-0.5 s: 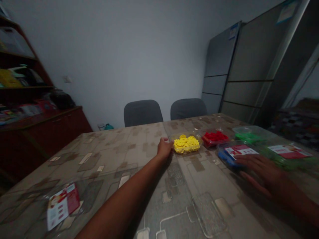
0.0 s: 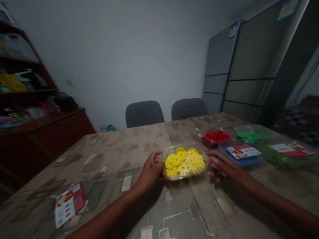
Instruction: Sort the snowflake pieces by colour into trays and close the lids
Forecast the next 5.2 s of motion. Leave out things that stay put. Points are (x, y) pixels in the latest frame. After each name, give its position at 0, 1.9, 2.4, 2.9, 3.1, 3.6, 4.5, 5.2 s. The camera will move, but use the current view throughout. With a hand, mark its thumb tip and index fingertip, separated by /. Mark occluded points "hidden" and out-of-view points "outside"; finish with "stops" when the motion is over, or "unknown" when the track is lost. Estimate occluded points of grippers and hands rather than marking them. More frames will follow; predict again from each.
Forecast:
clear tray of yellow snowflake pieces: (184, 164) hidden (179, 233) (175, 235) (177, 235) (174, 234) (175, 236) (182, 237)
clear lid with cartoon farmer label: hidden (35, 238) (161, 217) (170, 228) (173, 228) (171, 227) (173, 227) (180, 233)
left hand: (166, 159)/(164, 153) (20, 229)/(34, 212) (175, 233)/(188, 218) (129, 227)/(138, 209) (126, 216)/(130, 204) (138, 215)/(141, 208) (139, 213)/(143, 215) (143, 224)/(145, 224)

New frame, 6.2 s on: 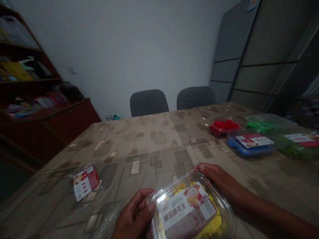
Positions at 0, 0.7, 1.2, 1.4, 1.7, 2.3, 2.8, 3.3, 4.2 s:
clear lid with cartoon farmer label: (187, 213) (192, 209) (191, 209) (191, 209) (192, 210) (190, 208) (191, 210) (193, 215) (192, 215)
left hand: (155, 200)/(154, 196) (147, 194)/(144, 187) (158, 199)/(157, 189) (160, 198)/(157, 191) (161, 194)/(161, 196) (161, 195)/(161, 200) (160, 197)/(161, 205) (161, 201)/(161, 207) (168, 194)/(165, 202)

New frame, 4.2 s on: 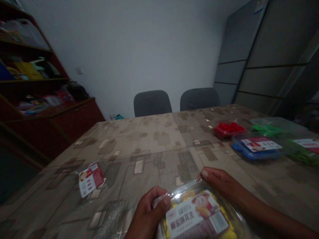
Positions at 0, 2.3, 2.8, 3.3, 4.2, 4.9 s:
clear lid with cartoon farmer label: (196, 218) (196, 225) (190, 215) (190, 215) (196, 222) (196, 225)
right hand: (199, 172)/(202, 186) (207, 178)/(211, 194) (207, 179)/(204, 187) (200, 176)/(195, 180) (198, 177)/(197, 189) (197, 178)/(197, 189)

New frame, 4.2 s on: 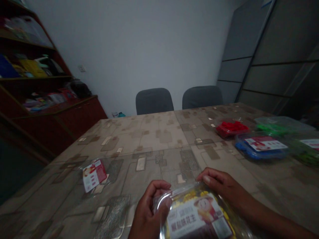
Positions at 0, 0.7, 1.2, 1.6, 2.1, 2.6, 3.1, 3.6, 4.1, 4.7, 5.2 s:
clear tray of yellow snowflake pieces: (198, 221) (199, 224) (196, 214) (195, 198) (195, 199) (192, 197) (194, 197) (195, 202) (199, 205) stops
clear lid with cartoon farmer label: (198, 219) (198, 222) (192, 203) (191, 189) (191, 189) (191, 190) (191, 189) (193, 194) (200, 207) stops
left hand: (172, 196)/(167, 191) (171, 236)/(166, 188) (171, 222)/(173, 196) (179, 226)/(185, 222) (181, 227)/(186, 223) (183, 229)/(190, 225) (177, 230)/(184, 222) (169, 179)/(166, 183) (170, 200)/(165, 194) (171, 198)/(165, 191) (169, 194)/(163, 189)
right hand: (200, 175)/(199, 186) (200, 176)/(199, 187) (198, 167)/(197, 173) (199, 161)/(198, 166) (206, 162)/(200, 162) (226, 230)/(220, 231) (224, 192)/(221, 197) (206, 164)/(208, 177) (215, 165)/(215, 174) (215, 168)/(214, 175) (215, 165)/(216, 174)

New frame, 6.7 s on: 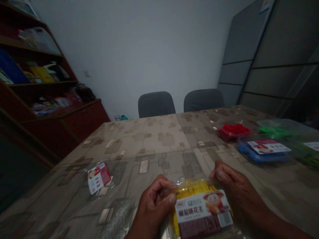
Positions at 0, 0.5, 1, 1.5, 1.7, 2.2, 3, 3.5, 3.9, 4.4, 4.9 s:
clear lid with cartoon farmer label: (203, 213) (203, 213) (206, 214) (205, 212) (204, 207) (204, 204) (206, 208) (205, 211) (203, 212) (204, 217) (205, 218)
left hand: (176, 195)/(174, 194) (173, 190)/(174, 192) (178, 201)/(174, 192) (177, 205)/(172, 187) (177, 213)/(174, 182) (172, 217)/(176, 181) (171, 213)/(173, 183) (174, 200)/(173, 191) (172, 194)/(169, 189) (170, 194)/(168, 189) (172, 199)/(169, 189)
right hand: (214, 168)/(216, 184) (215, 167)/(214, 182) (217, 169)/(215, 183) (213, 166)/(212, 179) (211, 164)/(211, 176) (211, 163)/(210, 173) (214, 165)/(209, 175) (214, 167)/(211, 179) (223, 162)/(210, 173) (230, 179)/(226, 184) (230, 179)/(229, 187)

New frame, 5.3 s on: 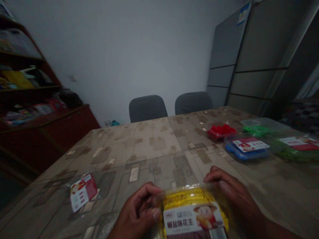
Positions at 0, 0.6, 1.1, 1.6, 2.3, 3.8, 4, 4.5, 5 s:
clear tray of yellow snowflake pieces: (194, 219) (192, 215) (190, 213) (189, 213) (190, 214) (189, 218) stops
clear lid with cartoon farmer label: (194, 224) (193, 221) (191, 217) (186, 208) (186, 207) (184, 196) (184, 196) (186, 206) (188, 206)
left hand: (161, 212)/(160, 201) (159, 206)/(162, 193) (159, 200)/(160, 189) (158, 186)/(159, 180) (159, 190)/(160, 182) outside/(165, 182) outside/(166, 183) outside/(172, 189) outside/(173, 190)
right hand: (218, 181)/(209, 189) (218, 179)/(205, 188) (213, 174)/(202, 183) (200, 170)/(196, 176) (196, 171)/(194, 176) (200, 162)/(195, 176) (199, 162)/(195, 177) (201, 168)/(196, 180) (204, 183)/(196, 176)

